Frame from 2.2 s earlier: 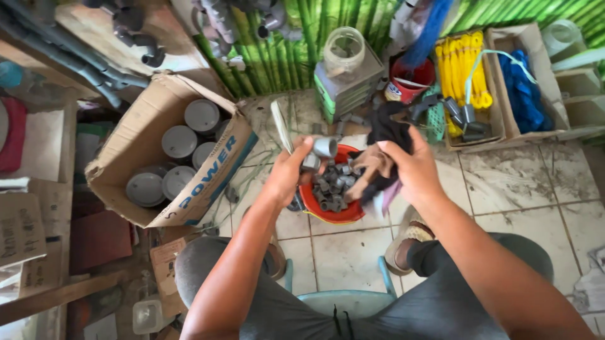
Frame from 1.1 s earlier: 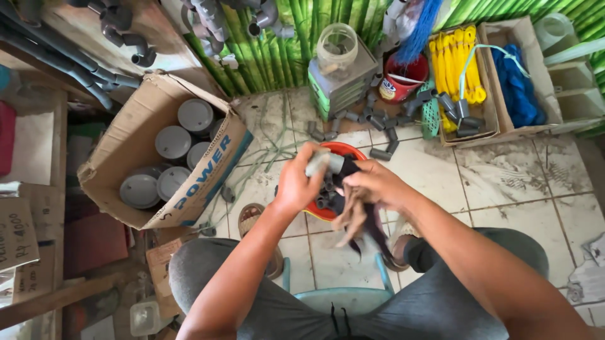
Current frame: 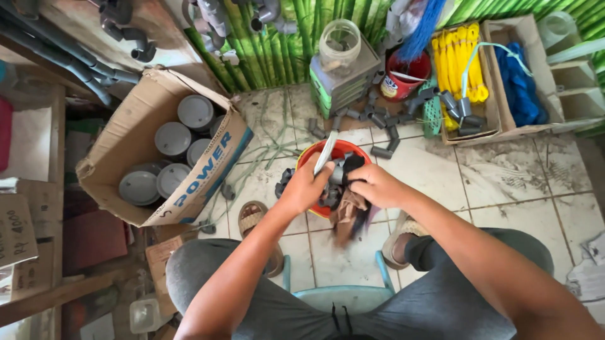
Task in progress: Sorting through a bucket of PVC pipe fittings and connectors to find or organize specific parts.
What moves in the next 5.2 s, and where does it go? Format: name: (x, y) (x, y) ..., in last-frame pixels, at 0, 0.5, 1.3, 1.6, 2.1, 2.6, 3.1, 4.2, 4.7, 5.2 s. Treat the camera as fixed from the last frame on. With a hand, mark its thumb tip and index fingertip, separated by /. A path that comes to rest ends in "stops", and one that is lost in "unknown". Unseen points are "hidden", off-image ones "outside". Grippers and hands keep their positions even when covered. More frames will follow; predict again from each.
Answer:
black, tan and pink rag: (352, 200) (361, 189) (343, 165) (353, 207) (343, 164) (363, 182) (364, 208) (362, 177) (372, 172) (383, 169)
pale plastic string: (325, 153) (333, 162) (303, 140) (301, 147) (299, 136) (299, 132) (331, 170) (289, 130) (308, 127) (343, 143)
gray PVC elbow: (337, 172) (330, 158) (322, 151) (325, 147) (318, 139) (344, 136) (339, 158) (316, 173) (345, 152) (375, 125)
left hand: (333, 165)/(330, 171) (333, 169)/(329, 152) (326, 150)/(331, 171) (324, 147)/(331, 140) (324, 148)/(326, 150) (310, 169)/(342, 153) (340, 175)/(342, 145) (315, 151)/(338, 143) (310, 145)/(323, 133) (323, 157)/(333, 150)
right hand: (352, 189)/(343, 194) (358, 170)/(349, 165) (340, 181)/(338, 174) (347, 183)/(338, 186) (339, 183)/(334, 166) (363, 167)/(354, 161) (355, 190)/(344, 172) (332, 189)/(333, 147) (343, 172)/(344, 148) (390, 136)/(380, 115)

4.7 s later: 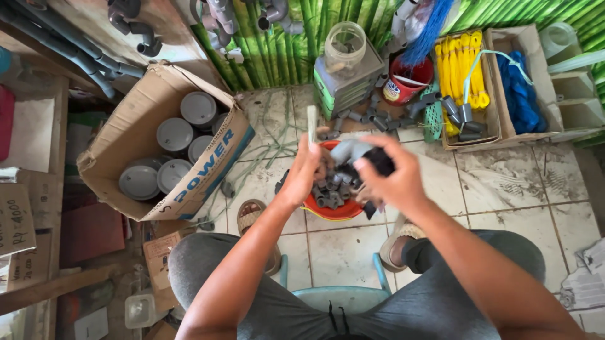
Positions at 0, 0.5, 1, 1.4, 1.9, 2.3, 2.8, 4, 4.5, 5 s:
black, tan and pink rag: (374, 172) (385, 169) (380, 170) (381, 172) (386, 179) (378, 169) (367, 179) (377, 176) (381, 169) (422, 187)
pale plastic string: (312, 126) (346, 143) (333, 147) (341, 149) (345, 155) (324, 125) (342, 137) hidden (366, 158) (367, 159)
gray PVC elbow: (348, 151) (379, 125) (364, 137) (367, 140) (369, 145) (373, 131) (351, 173) (345, 154) (344, 155) (311, 155)
left hand: (314, 143)/(327, 133) (327, 156)/(337, 149) (324, 155)/(323, 133) (330, 157)/(334, 144) (338, 159)/(336, 157) (324, 141)/(328, 137) (335, 154)/(343, 164) (344, 164)/(341, 151) (341, 164)/(343, 154) (316, 166)/(311, 151)
right hand: (346, 171)/(347, 147) (393, 137)/(384, 116) (376, 153)/(377, 128) (379, 145)/(377, 129) (380, 144)/(381, 131) (380, 146)/(390, 130) (345, 178)/(344, 153) (374, 146)/(367, 138) (368, 157)/(366, 151) (439, 138)/(433, 142)

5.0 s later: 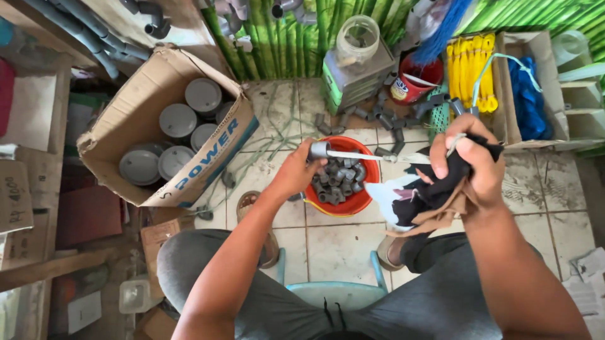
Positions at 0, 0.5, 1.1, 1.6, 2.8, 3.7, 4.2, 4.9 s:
black, tan and pink rag: (435, 189) (358, 195) (377, 188) (380, 172) (386, 154) (360, 159) (349, 162) (388, 146)
pale plastic string: (378, 158) (340, 163) (349, 154) (360, 140) (362, 131) (336, 108) (256, 130) (344, 148)
gray PVC elbow: (319, 150) (325, 153) (302, 157) hidden hidden hidden hidden hidden
left hand: (323, 161)/(319, 146) (329, 166)/(324, 145) (304, 166)/(303, 147) (357, 167)/(357, 148) (348, 152)/(348, 146) (320, 130)/(322, 132) (281, 117)/(309, 117) (350, 161)/(341, 158)
right hand: (457, 140)/(449, 144) (330, 170)/(331, 160) (370, 158)/(362, 155) (364, 148)/(362, 139) (380, 129)/(377, 105) (322, 161)/(324, 152) (339, 146)/(341, 125) (389, 149)/(409, 113)

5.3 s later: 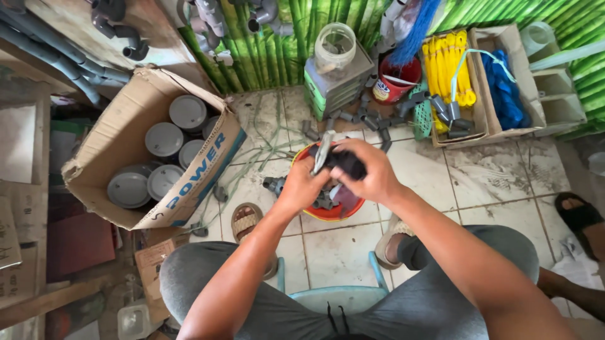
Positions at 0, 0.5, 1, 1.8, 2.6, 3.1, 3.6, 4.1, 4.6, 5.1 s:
black, tan and pink rag: (347, 173) (370, 150) (375, 141) (344, 158) (359, 162) (382, 139) (347, 166) (368, 189) (343, 177) (368, 181)
pale plastic string: (323, 151) (325, 155) (277, 132) (294, 143) (312, 146) (298, 152) (305, 156) (327, 182) (309, 148) (342, 189)
gray PVC elbow: hidden (351, 165) (318, 135) (321, 149) (338, 150) (335, 157) (318, 156) (329, 163) (333, 164) (337, 165)
left hand: (328, 172)/(327, 175) (346, 165)/(340, 162) (307, 140)/(305, 154) (325, 154)/(325, 161) (342, 163)/(339, 172) (324, 163)/(333, 161) (321, 158)/(321, 157) (336, 170)/(337, 147) (328, 162)/(329, 178) (335, 176)/(342, 151)
right hand: (331, 170)/(336, 148) (359, 132)/(364, 122) (366, 159)/(382, 118) (346, 165)/(346, 140) (342, 161)/(353, 129) (375, 153)/(399, 96) (354, 191)/(342, 135) (363, 182)/(355, 150) (355, 177)/(334, 153) (366, 156)/(363, 152)

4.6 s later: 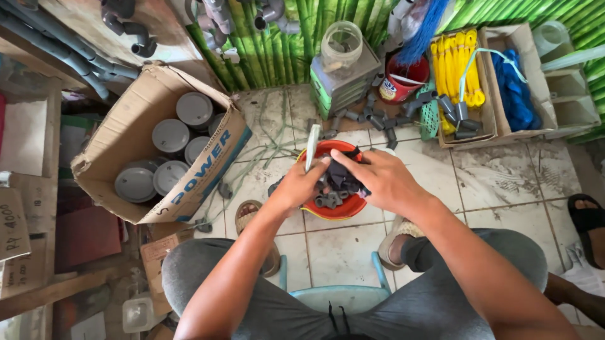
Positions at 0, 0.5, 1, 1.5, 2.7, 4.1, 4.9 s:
black, tan and pink rag: (345, 176) (371, 181) (351, 183) (375, 165) (362, 168) (352, 194) (349, 163)
pale plastic string: (312, 146) (344, 188) (298, 145) (318, 156) (305, 156) (313, 168) (298, 161)
gray PVC elbow: (336, 163) (340, 164) (331, 143) (348, 141) (334, 148) (339, 151) (329, 165)
left hand: (331, 161)/(332, 177) (338, 175)/(345, 150) (332, 161)/(336, 161) (336, 164)/(331, 139) (327, 156)/(334, 139) (331, 158)/(333, 137) (325, 163)/(333, 160)
right hand: (357, 177)/(336, 152) (369, 156)/(366, 151) (345, 196)/(341, 168) (367, 159)/(366, 148) (359, 175)/(365, 148) (352, 163)/(354, 151) (352, 169)/(351, 155)

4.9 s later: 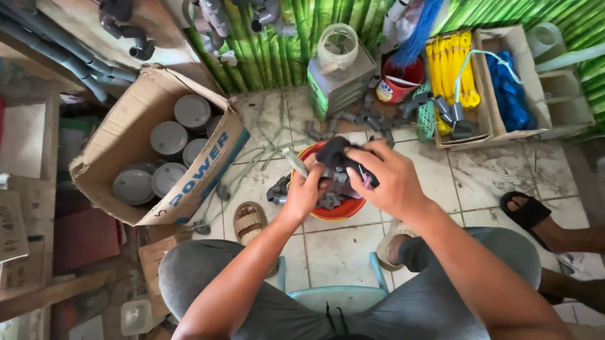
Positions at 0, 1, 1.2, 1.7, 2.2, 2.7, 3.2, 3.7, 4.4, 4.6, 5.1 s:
black, tan and pink rag: (345, 162) (364, 201) (361, 194) (340, 181) (364, 172) (358, 195) (338, 151) (333, 157) (348, 173) (348, 198) (346, 169)
pale plastic string: (296, 161) (331, 185) (327, 170) (292, 150) (298, 153) (299, 161) (295, 149) (279, 147) (290, 152) (299, 156) (300, 150)
gray PVC elbow: (326, 165) (334, 165) (330, 154) (331, 153) (333, 171) (323, 157) (316, 153) (313, 149) (317, 158) (319, 160) (315, 152)
left hand: (323, 163)/(331, 160) (333, 176)/(334, 152) (323, 170)/(322, 146) (325, 156)/(331, 150) (328, 166)/(339, 150) (315, 161)/(312, 144) (326, 156)/(317, 147) (312, 155)/(313, 162) (315, 156)/(316, 155) (320, 156)/(316, 144) (314, 152)/(314, 147)
right hand: (349, 169)/(347, 154) (351, 177)/(354, 170) (384, 227)/(360, 157) (344, 188)/(327, 168) (364, 170)/(353, 149) (358, 169)/(351, 168) (343, 175)/(333, 153) (346, 172)/(326, 161) (344, 188)/(335, 171) (344, 192)/(335, 176) (347, 180)/(338, 171)

